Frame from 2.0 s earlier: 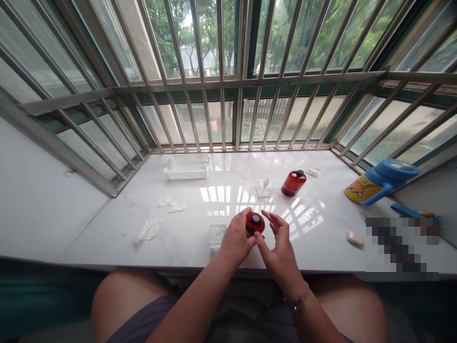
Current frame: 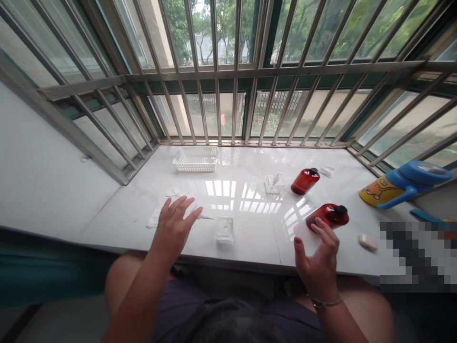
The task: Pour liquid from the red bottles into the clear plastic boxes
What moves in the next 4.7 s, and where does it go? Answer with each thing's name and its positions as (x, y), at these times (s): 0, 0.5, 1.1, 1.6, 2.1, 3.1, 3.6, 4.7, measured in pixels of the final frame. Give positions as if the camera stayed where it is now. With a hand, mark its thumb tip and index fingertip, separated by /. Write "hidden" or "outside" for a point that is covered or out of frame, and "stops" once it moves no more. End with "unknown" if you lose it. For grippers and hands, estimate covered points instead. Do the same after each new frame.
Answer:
red bottle: (328, 216) (328, 216) (328, 216) (328, 216) (328, 216) (328, 216) (328, 216) (321, 208)
clear plastic box: (225, 231) (225, 231) (225, 231) (226, 229) (226, 229) (225, 228) (268, 222) (287, 211)
left hand: (189, 217)/(202, 210) (211, 218)/(229, 216) (223, 240)/(218, 209) (232, 237)/(226, 216) (232, 238)/(226, 216) (229, 235)/(226, 218) (244, 236)/(239, 216) (231, 238)/(233, 244)
right hand: (298, 239)/(313, 226) (291, 243)/(304, 228) (253, 243)/(253, 225) (244, 243)/(244, 219) (242, 243)/(244, 221) (228, 227)/(233, 220) (269, 217)/(281, 214) (317, 200)/(325, 191)

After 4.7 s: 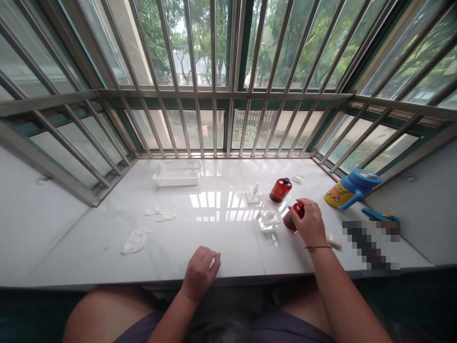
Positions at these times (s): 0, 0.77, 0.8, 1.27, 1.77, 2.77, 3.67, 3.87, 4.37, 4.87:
red bottle: (293, 216) (283, 192) stops
red bottle: (280, 190) (280, 190) (280, 190) (280, 190) (277, 191) (226, 231) stops
clear plastic box: (268, 222) (268, 222) (268, 222) (268, 222) (268, 222) (268, 222) (256, 190) stops
clear plastic box: (253, 196) (251, 197) (249, 197) (204, 247) (205, 244) (205, 242) (206, 240) (206, 241) (206, 240) (196, 235)
white pump dispenser head: (256, 189) hidden hidden hidden (206, 236) (203, 234) (204, 231) (203, 232) (204, 232) (196, 227)
left hand: (215, 255)/(218, 262) (213, 255)/(217, 260) (213, 255)/(217, 258) (214, 248)/(195, 231) (210, 246)/(198, 232) (212, 247)/(199, 233) (211, 247)/(201, 234) (211, 247)/(202, 234) (210, 247)/(204, 235) (200, 247)/(201, 231)
right hand: (291, 208)/(296, 199) (245, 189)/(248, 189) (244, 189)/(245, 190) (208, 241)/(199, 234) (276, 180)/(283, 179) (232, 234)/(234, 218) (249, 203)/(256, 186) (256, 214)/(262, 198) (274, 214)/(285, 205) (228, 240)/(235, 215)

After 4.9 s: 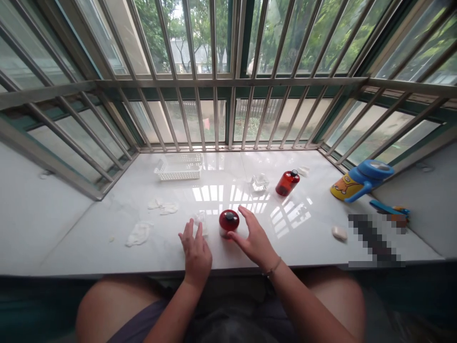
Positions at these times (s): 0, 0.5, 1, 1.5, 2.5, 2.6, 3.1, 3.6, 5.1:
red bottle: (228, 223) (244, 235) (248, 235) (243, 234) (250, 229) stops
clear plastic box: (198, 229) (196, 232) (196, 232) (196, 232) (209, 232) stops
white pump dispenser head: (198, 220) (194, 221) (194, 221) (198, 222) (206, 223) (206, 223) (206, 224) (206, 223) (201, 215)
black bottle cap: (230, 216) (245, 228) (248, 228) (246, 227) (254, 221) stops
left hand: (202, 240)/(203, 224) (223, 251)/(224, 236) (247, 235)/(252, 219) (210, 234)/(199, 221) (215, 227)/(206, 218) (217, 228)/(209, 219) (216, 227)/(205, 223) (216, 227)/(206, 218) (204, 218)/(202, 216)
right hand: (230, 233)/(238, 209) (237, 243)/(245, 222) (239, 246)/(246, 224) (238, 245)/(247, 224) (242, 236)/(257, 220) stops

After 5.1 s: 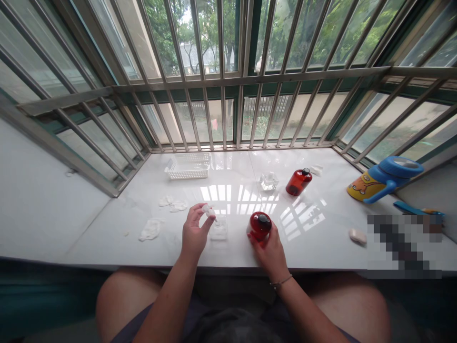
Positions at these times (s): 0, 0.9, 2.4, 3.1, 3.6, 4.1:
white pump dispenser head: (209, 212) hidden (178, 193) stops
left hand: (212, 215)/(210, 213) (176, 203)/(178, 198) (247, 238)/(247, 219) (259, 229)/(255, 217) (262, 230)/(260, 215) (262, 229)/(262, 218)

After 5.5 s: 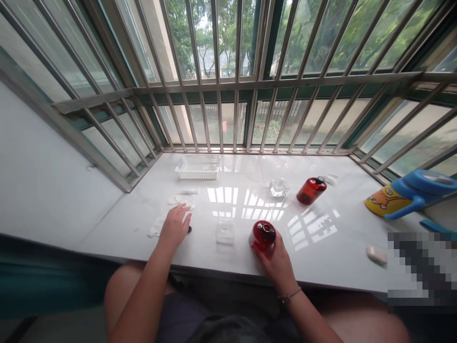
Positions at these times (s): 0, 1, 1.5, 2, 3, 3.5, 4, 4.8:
clear plastic box: (225, 232) (225, 232) (225, 232) (230, 238) (230, 247) (230, 255) stops
left hand: (188, 214)/(191, 208) (182, 206)/(189, 200) (197, 213)/(198, 208) (237, 247)/(231, 221) (234, 263)/(223, 229) (240, 270)/(232, 233) stops
right hand: (255, 245)/(268, 227) (255, 245)/(269, 227) (254, 245)/(269, 227) (255, 246)/(266, 227) (261, 245)/(268, 225) (267, 242)/(264, 225) (273, 238)/(260, 224) (274, 236)/(256, 224)

